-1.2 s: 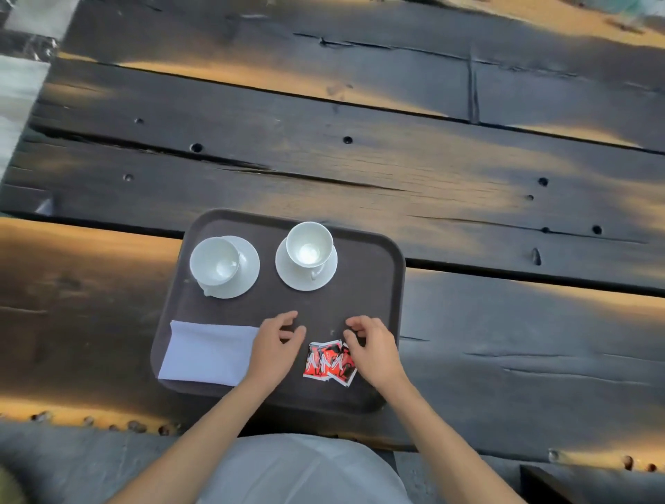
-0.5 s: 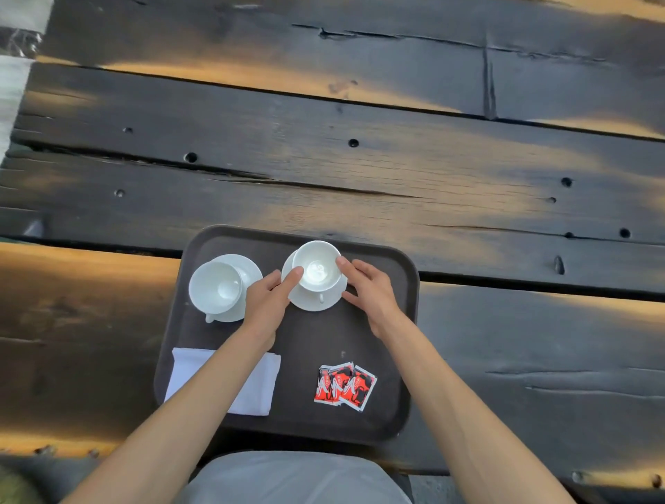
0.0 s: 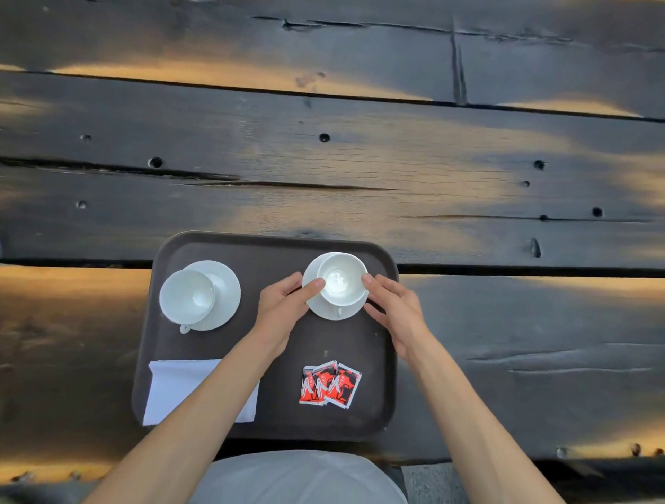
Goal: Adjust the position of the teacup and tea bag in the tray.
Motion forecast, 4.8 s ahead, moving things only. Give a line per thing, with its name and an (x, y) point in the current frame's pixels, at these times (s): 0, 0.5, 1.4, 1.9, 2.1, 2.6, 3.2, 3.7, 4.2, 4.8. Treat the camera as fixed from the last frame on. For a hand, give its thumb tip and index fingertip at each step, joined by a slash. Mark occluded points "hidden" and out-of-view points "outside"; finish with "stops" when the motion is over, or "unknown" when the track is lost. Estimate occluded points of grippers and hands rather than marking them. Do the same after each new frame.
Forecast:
white teacup with saucer: (197, 296) (197, 296) (197, 296) (197, 296) (197, 296) (197, 296) (197, 296) (201, 294) (224, 281) (229, 282)
left hand: (326, 282)/(320, 278) (325, 280)/(322, 263) (307, 295)/(306, 284) (338, 303)/(327, 266) (339, 304)/(325, 269) (316, 308)/(305, 265) (126, 294)/(112, 263) (165, 309)/(172, 305) (188, 291)/(191, 285) (193, 291)/(195, 288)
right hand: (364, 277)/(375, 278) (368, 281)/(365, 272) (375, 299)/(369, 294) (352, 305)/(355, 271) (351, 302)/(354, 270) (380, 299)/(384, 266) (279, 279)/(281, 255) (238, 298)/(231, 295) (260, 285)/(251, 280) (264, 281)/(262, 277)

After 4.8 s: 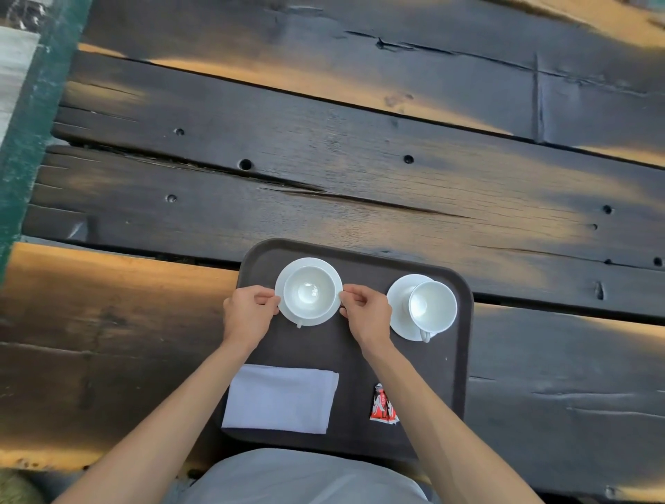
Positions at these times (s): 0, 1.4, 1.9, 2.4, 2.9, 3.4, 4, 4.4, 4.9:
folded white napkin: (281, 399) (281, 399) (281, 399) (282, 400) (287, 386) stops
red tea bag packets: (383, 405) (383, 405) (383, 405) (383, 405) (383, 405) (383, 405) (383, 405) (398, 402) (395, 399)
left hand: (276, 298)/(276, 294) (307, 312)/(296, 278) (257, 346)/(262, 331) (255, 366)/(256, 366) (280, 386)/(276, 347) (281, 384)/(266, 344) (317, 408)/(317, 371) (384, 402)/(371, 388) (389, 414)/(384, 389)
right hand: (345, 295)/(341, 291) (317, 309)/(327, 278) (339, 348)/(340, 334) (328, 382)/(325, 372) (286, 391)/(289, 352) (299, 396)/(322, 356) (376, 400)/(389, 369) (415, 404)/(442, 391) (395, 410)/(412, 383)

